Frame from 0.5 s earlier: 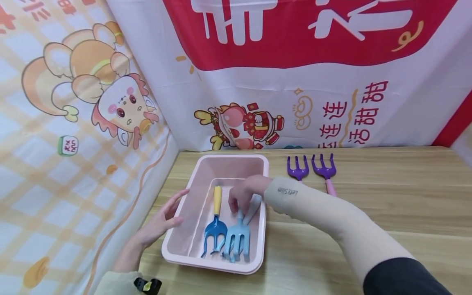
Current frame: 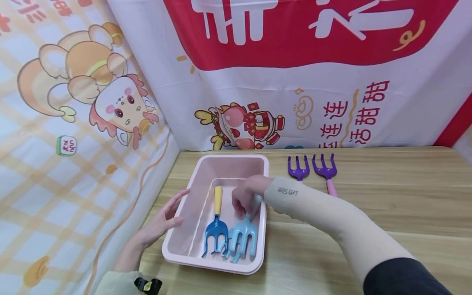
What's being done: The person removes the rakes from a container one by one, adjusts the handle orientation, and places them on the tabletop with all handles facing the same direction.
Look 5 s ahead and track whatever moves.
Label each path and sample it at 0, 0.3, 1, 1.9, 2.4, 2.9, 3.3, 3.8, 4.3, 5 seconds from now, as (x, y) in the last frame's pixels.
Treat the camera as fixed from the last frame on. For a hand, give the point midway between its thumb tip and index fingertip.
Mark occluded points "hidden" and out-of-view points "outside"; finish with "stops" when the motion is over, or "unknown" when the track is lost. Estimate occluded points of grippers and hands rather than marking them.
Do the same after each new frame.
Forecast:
light blue toy rake: (247, 222) (250, 221) (251, 222) (236, 198) (250, 185) (271, 192) (295, 185) (328, 171) (348, 178) (364, 175)
right hand: (242, 214) (247, 211) (250, 210) (241, 192) (257, 185) (277, 194) (298, 187) (333, 174) (351, 182) (368, 176)

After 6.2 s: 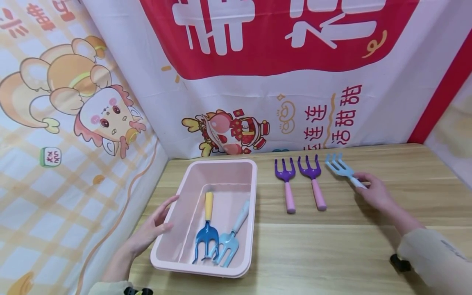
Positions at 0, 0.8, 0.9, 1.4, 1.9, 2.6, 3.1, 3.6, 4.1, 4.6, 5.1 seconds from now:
light blue toy rake: (351, 178) (350, 179) (349, 179) (346, 181) (344, 180) stops
right hand: (350, 181) (349, 181) (348, 182) (344, 185) (341, 183) (337, 174) (312, 173) (288, 175) (261, 173) (235, 175) (217, 195)

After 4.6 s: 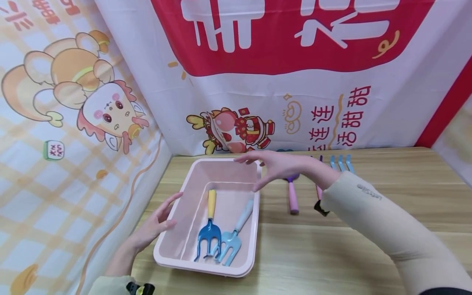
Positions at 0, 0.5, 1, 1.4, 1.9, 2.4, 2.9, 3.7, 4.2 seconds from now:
light blue toy rake: (236, 232) (236, 232) (236, 232) (236, 232) (237, 233) (243, 234) (243, 233) (234, 210) (239, 199)
right hand: (240, 175) (221, 194) (219, 211) (226, 213) (238, 216) (242, 219) (242, 219) (237, 199) (244, 189)

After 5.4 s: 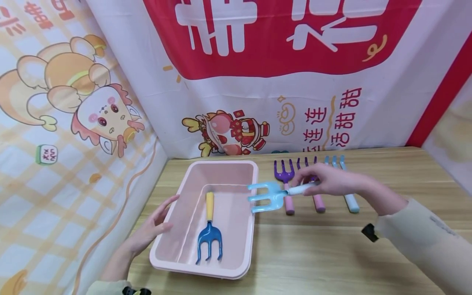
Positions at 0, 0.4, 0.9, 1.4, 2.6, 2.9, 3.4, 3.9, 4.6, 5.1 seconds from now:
light blue toy rake: (285, 193) (304, 193) (326, 190) (351, 185) (374, 176) (374, 177) (372, 178) stops
right hand: (293, 192) (311, 194) (333, 194) (357, 190) (374, 179) (374, 179) (371, 181) (369, 183) (366, 178) (342, 171)

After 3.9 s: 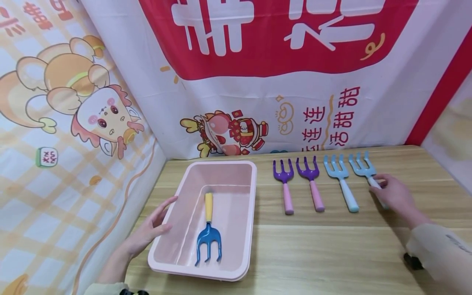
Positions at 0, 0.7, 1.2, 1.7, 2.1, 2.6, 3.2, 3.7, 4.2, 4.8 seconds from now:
dark blue rake with yellow handle: (209, 225) (209, 225) (209, 225) (209, 225) (209, 225) (209, 225) (209, 225) (209, 225) (207, 223) (219, 225)
right hand: (368, 182) (365, 177) (341, 170) (305, 176) (279, 179) (244, 176) (210, 197) (201, 210) (201, 217) (214, 216)

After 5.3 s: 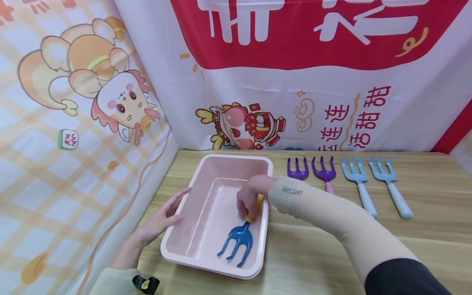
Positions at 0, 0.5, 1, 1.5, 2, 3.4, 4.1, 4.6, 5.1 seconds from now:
dark blue rake with yellow handle: (247, 224) (251, 225) (250, 224) (240, 216) (245, 200) (329, 189) (365, 189) (382, 189) (397, 185)
right hand: (246, 217) (248, 216) (247, 218) (241, 211) (246, 196) (331, 191) (364, 193) (381, 192) (395, 187)

